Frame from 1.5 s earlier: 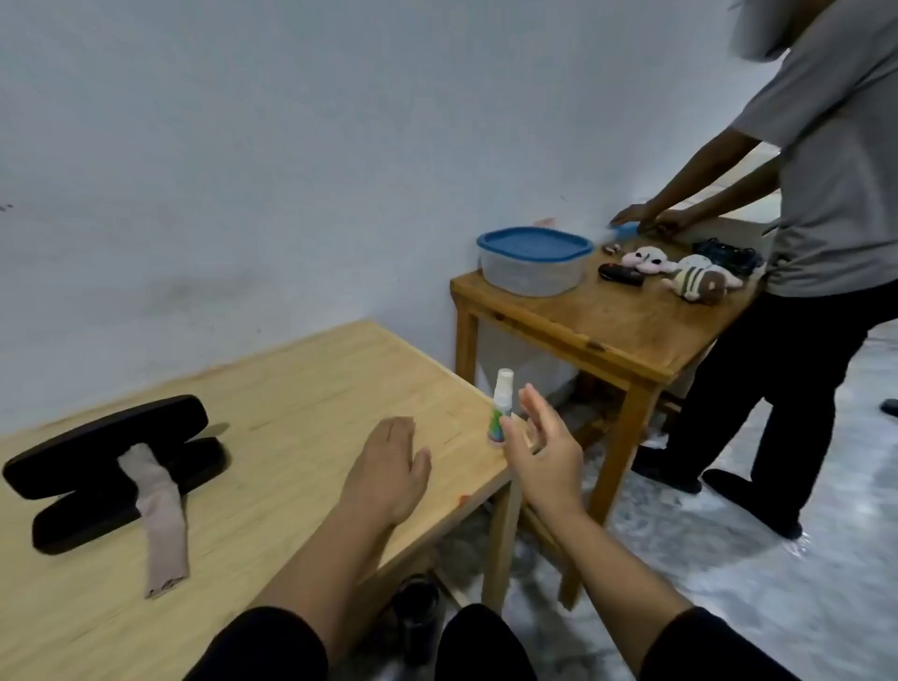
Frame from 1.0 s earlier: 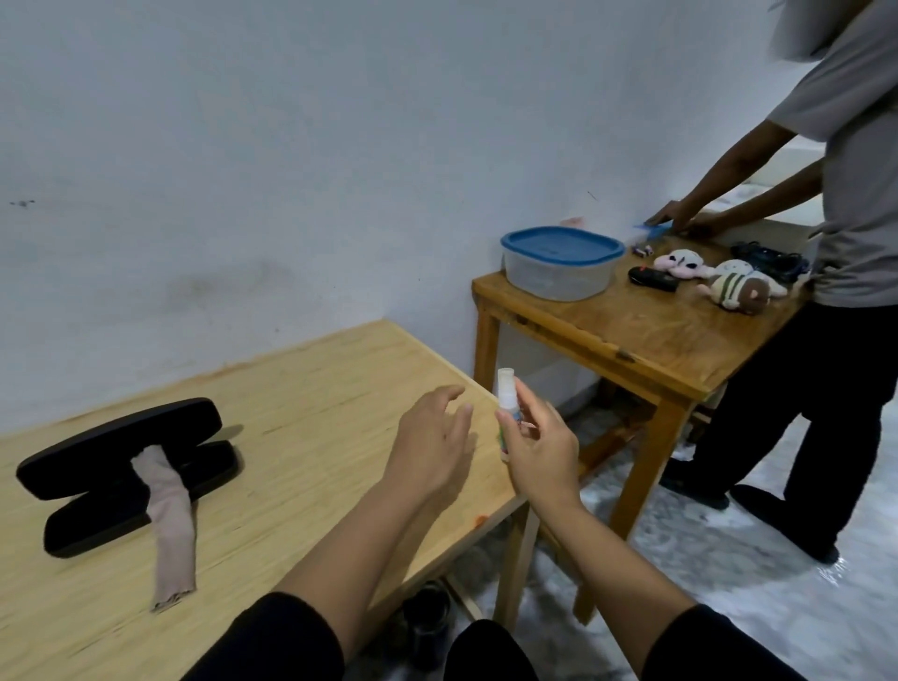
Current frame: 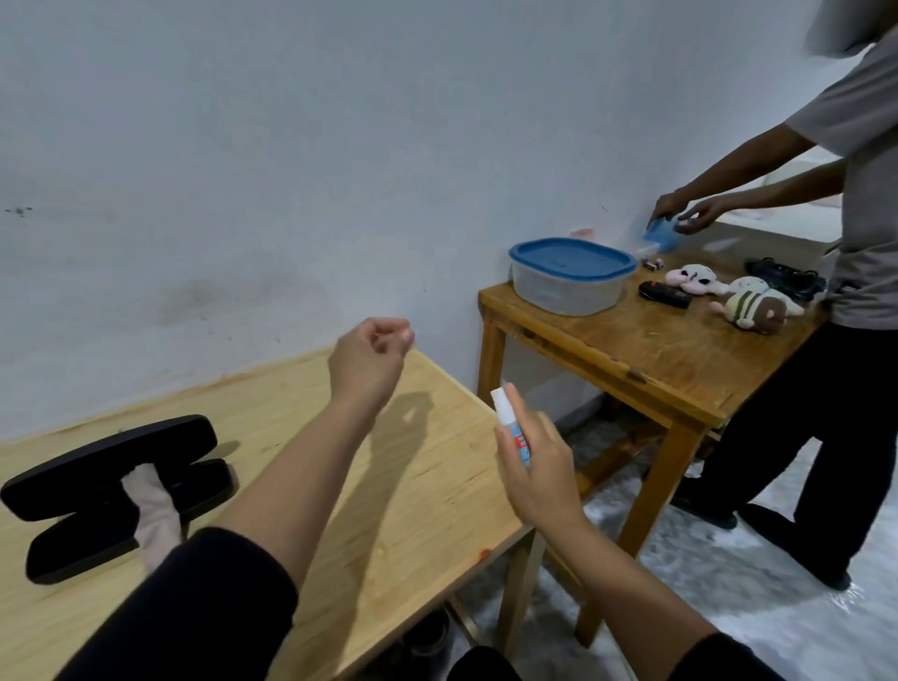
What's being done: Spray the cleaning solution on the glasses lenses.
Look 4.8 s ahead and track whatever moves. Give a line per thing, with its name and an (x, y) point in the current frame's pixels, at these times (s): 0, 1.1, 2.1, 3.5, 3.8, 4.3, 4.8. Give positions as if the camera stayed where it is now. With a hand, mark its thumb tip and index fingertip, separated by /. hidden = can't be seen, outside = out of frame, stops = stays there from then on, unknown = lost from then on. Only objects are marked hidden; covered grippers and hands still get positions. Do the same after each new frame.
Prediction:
small spray bottle with colorful label: (512, 427) (515, 421) (239, 422) outside outside outside outside
left hand: (408, 329)/(409, 326) (461, 432)/(450, 413) outside outside outside outside outside
right hand: (500, 424)/(510, 380) (501, 413)/(499, 382) (217, 424)/(205, 384) outside outside outside outside

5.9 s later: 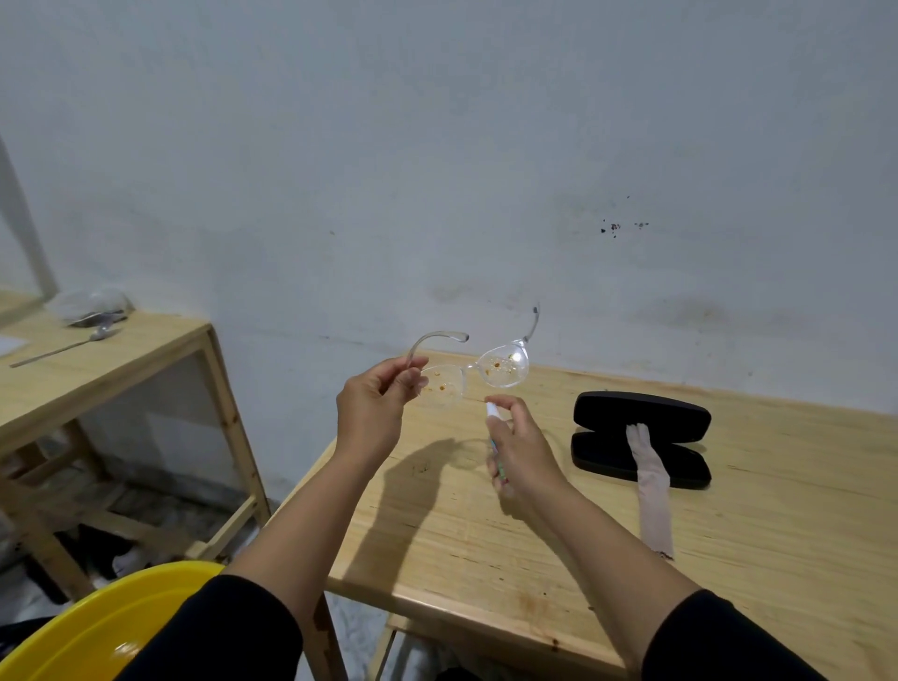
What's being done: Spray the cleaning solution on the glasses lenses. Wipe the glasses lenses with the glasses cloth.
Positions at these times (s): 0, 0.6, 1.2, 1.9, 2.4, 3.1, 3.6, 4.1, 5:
small spray bottle with colorful label: (497, 441) (670, 397) outside outside outside stops
clear-framed glasses: (469, 369) (546, 363) (740, 403) (800, 429) (799, 410) (616, 382) (541, 386) (556, 391) (578, 431)
left hand: (411, 369)/(423, 359) (485, 357)/(499, 348) (661, 385)/(673, 369) (708, 399)/(722, 389) (702, 381)/(717, 370) (551, 362)/(560, 349) (487, 377)/(496, 365) (505, 382)/(513, 370) (520, 418)/(528, 407)
right hand: (491, 418)/(482, 401) (679, 371)/(686, 342) outside outside outside (725, 452)/(720, 422) (639, 447)/(626, 432) (664, 444)/(647, 431) (668, 480)/(659, 483)

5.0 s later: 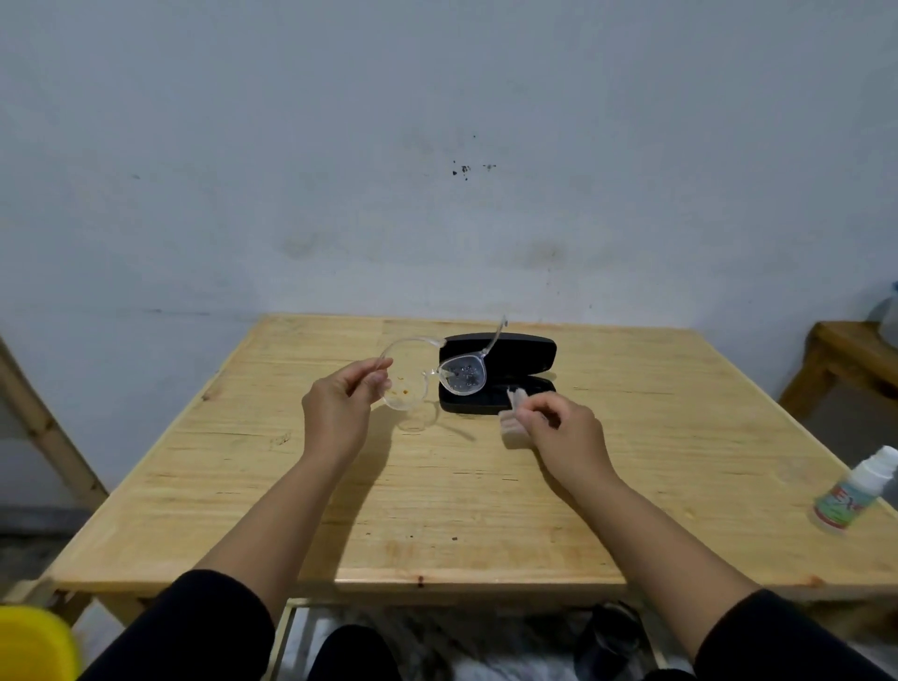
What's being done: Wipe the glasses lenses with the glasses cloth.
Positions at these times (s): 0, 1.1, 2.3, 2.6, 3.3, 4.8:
clear-framed glasses: (435, 374) (464, 388) (483, 383) (473, 383) (480, 385) (465, 383)
pinkish-beige glasses cloth: (515, 418) (506, 390) (512, 390) (509, 395) (504, 387) (486, 389)
left hand: (379, 370)/(387, 358) (406, 383)/(415, 371) (426, 373)/(438, 361) (415, 373)/(427, 361) (421, 379)/(435, 365) (405, 366)/(419, 355)
right hand: (521, 407)/(513, 411) (504, 380)/(509, 374) (513, 380)/(500, 364) (532, 386)/(517, 379) (497, 380)/(500, 364) (481, 381)/(483, 386)

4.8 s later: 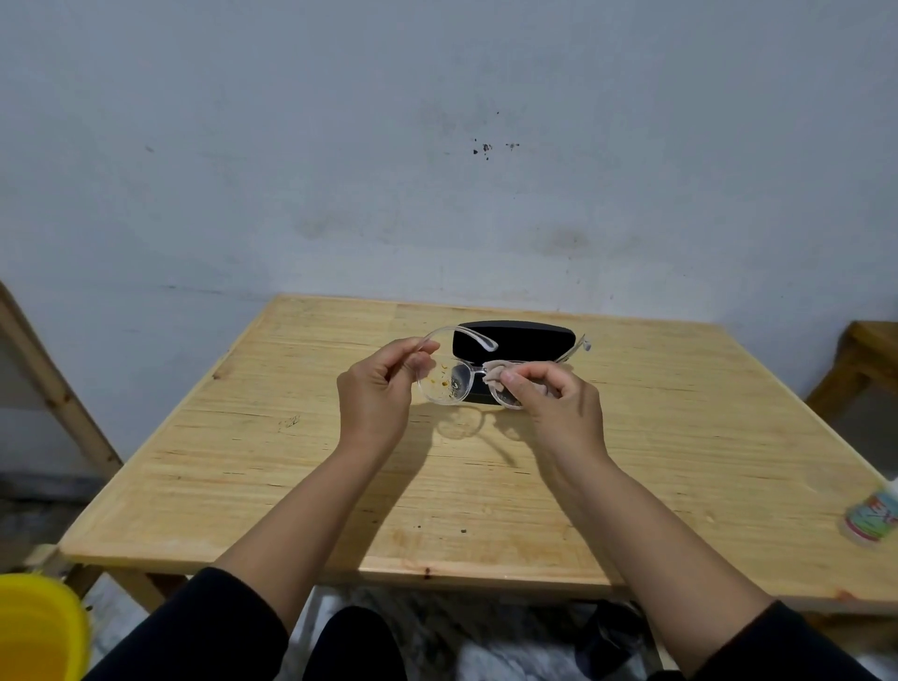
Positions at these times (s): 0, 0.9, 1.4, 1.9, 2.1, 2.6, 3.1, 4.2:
clear-framed glasses: (480, 372) (473, 400) (463, 415) (469, 399) (478, 400) (475, 407) (483, 402) (502, 399)
pinkish-beige glasses cloth: (502, 379) (497, 409) (496, 429) (498, 400) (499, 396) (494, 415) (495, 393) (524, 377)
left hand: (418, 352)/(433, 342) (417, 384)/(431, 375) (411, 392)/(425, 385) (418, 394)/(430, 387) (425, 397)/(439, 392) (421, 397)/(437, 389) (426, 398)/(443, 392) (441, 399)/(461, 394)
right hand: (497, 371)/(499, 375) (498, 407)/(502, 405) (500, 447)/(487, 415) (509, 404)/(499, 391) (508, 393)/(506, 386) (501, 410)/(493, 400) (500, 397)/(499, 387) (539, 386)/(536, 373)

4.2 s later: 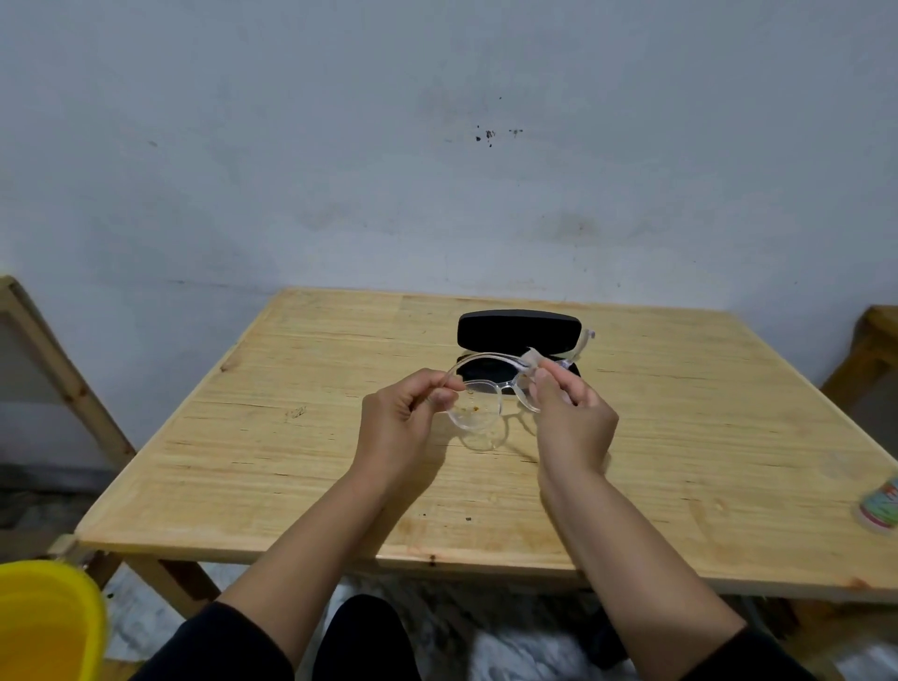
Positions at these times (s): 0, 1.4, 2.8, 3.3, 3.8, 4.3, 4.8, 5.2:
clear-framed glasses: (507, 388) (487, 379) (512, 359) (493, 366) (521, 357) (490, 356) (499, 344) (484, 359)
pinkish-beige glasses cloth: (529, 365) (498, 401) (473, 370) (454, 406) (477, 366) (456, 390) (465, 362) (443, 397)
left hand: (445, 388)/(465, 382) (429, 370)/(448, 362) (460, 375)/(471, 364) (431, 371)/(445, 363) (465, 381)/(478, 381) (427, 365)/(439, 362) (443, 372)/(456, 371) (427, 377)/(439, 372)
right hand: (544, 375)/(541, 361) (513, 392)/(498, 387) (475, 374)/(474, 359) (465, 397)/(450, 392) (487, 370)/(485, 354) (466, 386)/(450, 378) (475, 365)/(470, 347) (445, 390)/(433, 383)

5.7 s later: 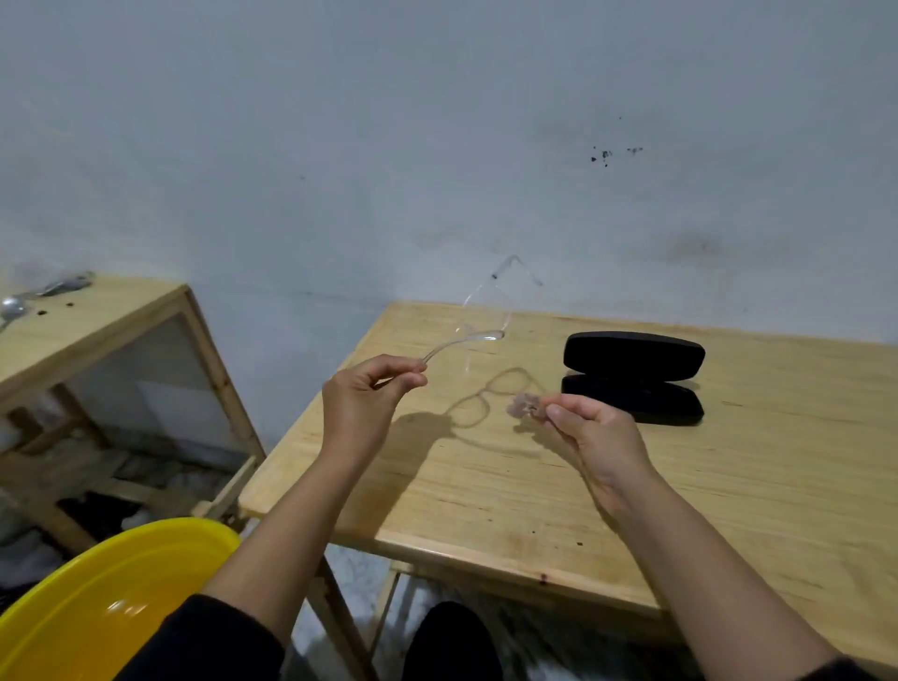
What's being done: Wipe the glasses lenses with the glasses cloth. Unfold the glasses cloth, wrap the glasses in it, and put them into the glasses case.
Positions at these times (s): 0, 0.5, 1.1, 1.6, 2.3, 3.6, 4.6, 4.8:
clear-framed glasses: (474, 326) (402, 397) (410, 400) stops
pinkish-beige glasses cloth: (526, 407) (531, 417) (546, 404) (633, 409) (623, 484) (651, 408) stops
left hand: (423, 376)/(426, 367) (338, 427)/(344, 414) (370, 406)/(376, 389) (628, 407)/(633, 391) (611, 454)/(616, 446) (622, 376)/(631, 368) (644, 375)/(647, 356) (634, 368)/(649, 355)
right hand: (546, 412)/(533, 403) (555, 424)/(546, 412) (570, 402)/(556, 392) (632, 401)/(632, 396) (613, 467)/(620, 452) (680, 391)/(675, 395) (671, 378)/(677, 379) (683, 372)/(685, 376)

